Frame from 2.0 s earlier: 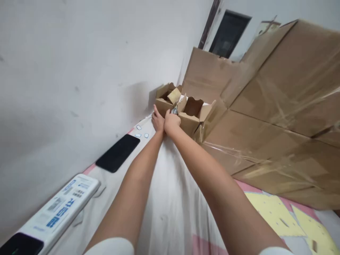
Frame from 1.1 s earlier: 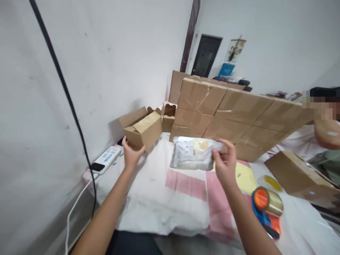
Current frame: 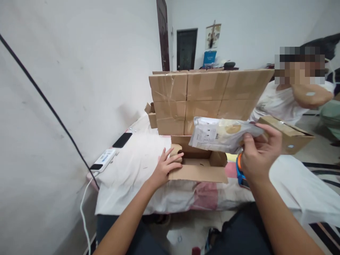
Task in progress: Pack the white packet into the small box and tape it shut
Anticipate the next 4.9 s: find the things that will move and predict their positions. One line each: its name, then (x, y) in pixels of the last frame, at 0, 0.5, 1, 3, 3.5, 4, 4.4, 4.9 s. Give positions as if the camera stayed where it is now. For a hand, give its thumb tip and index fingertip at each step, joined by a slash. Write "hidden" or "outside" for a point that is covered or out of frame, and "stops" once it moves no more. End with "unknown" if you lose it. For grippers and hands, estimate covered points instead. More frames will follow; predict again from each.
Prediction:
small brown cardboard box: (198, 161) (196, 165) (190, 164) (197, 165) (190, 162) (193, 164) stops
white plastic packet: (223, 135) (206, 144) (187, 153) hidden hidden hidden hidden hidden
orange and blue tape dispenser: (242, 172) (242, 172) (242, 172) hidden (238, 173) (237, 179) (234, 181) (230, 174)
left hand: (176, 169)/(181, 167) (177, 174)/(186, 159) (171, 167)/(167, 162) (197, 162)/(195, 152) (188, 156)/(189, 147) (235, 166)/(235, 150) (230, 168)/(230, 152) (230, 186)/(228, 183)
right hand: (244, 133)/(254, 124) (223, 142)/(224, 134) (204, 153)/(196, 144) unknown

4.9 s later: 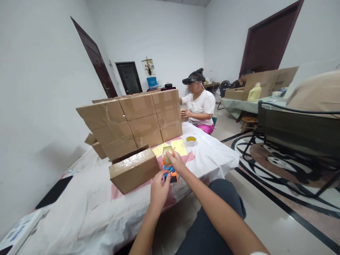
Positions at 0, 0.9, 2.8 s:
left hand: (170, 174)/(171, 172) (172, 179)/(175, 180) (168, 179)/(171, 188)
right hand: (166, 152)/(166, 157) (173, 146)/(172, 154) (174, 144)/(174, 151)

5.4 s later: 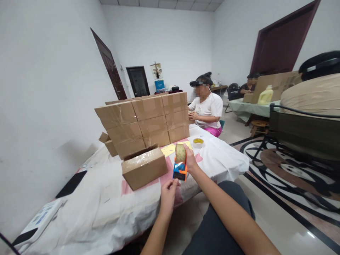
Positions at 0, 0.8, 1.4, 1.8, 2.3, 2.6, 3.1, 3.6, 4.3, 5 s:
orange and blue tape dispenser: hidden (180, 164) (180, 164) (180, 164) (180, 164) (180, 164) (180, 164) (180, 164) (180, 165) (171, 166)
left hand: (177, 179)/(179, 186) (178, 179)/(180, 186) (178, 179)/(180, 186) (178, 179)/(179, 187) (178, 179)/(179, 187) (178, 179)/(179, 187) (176, 179)/(179, 186) (175, 179)/(178, 186) (175, 179)/(178, 187) (170, 180)/(172, 186)

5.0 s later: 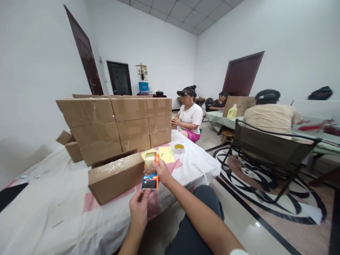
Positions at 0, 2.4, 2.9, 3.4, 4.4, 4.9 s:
small brown cardboard box: (117, 178) (117, 178) (117, 178) (117, 178) (111, 170) (108, 165)
orange and blue tape dispenser: (151, 172) (156, 172) (171, 151) (163, 157) stops
strip of clear tape: hidden hidden (147, 177) (143, 183) (108, 158) (114, 158)
left hand: (149, 188)/(150, 194) (150, 183)/(151, 187) (147, 185)/(146, 183) (139, 183)/(134, 176) unknown
right hand: (151, 161)/(151, 164) (160, 157)/(156, 162) (175, 141)/(172, 146) (162, 154)/(164, 154) (106, 155)/(115, 158) (114, 159)/(122, 153)

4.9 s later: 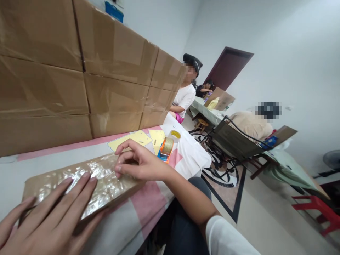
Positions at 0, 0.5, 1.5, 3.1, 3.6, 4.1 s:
small brown cardboard box: (85, 188) (82, 187) (84, 185) (94, 181) (95, 181) (100, 177)
right hand: (109, 179)/(118, 156) (117, 169)/(118, 150) (118, 167)/(113, 154) (119, 171)/(114, 157) (123, 164)/(131, 135) (121, 162)/(133, 146)

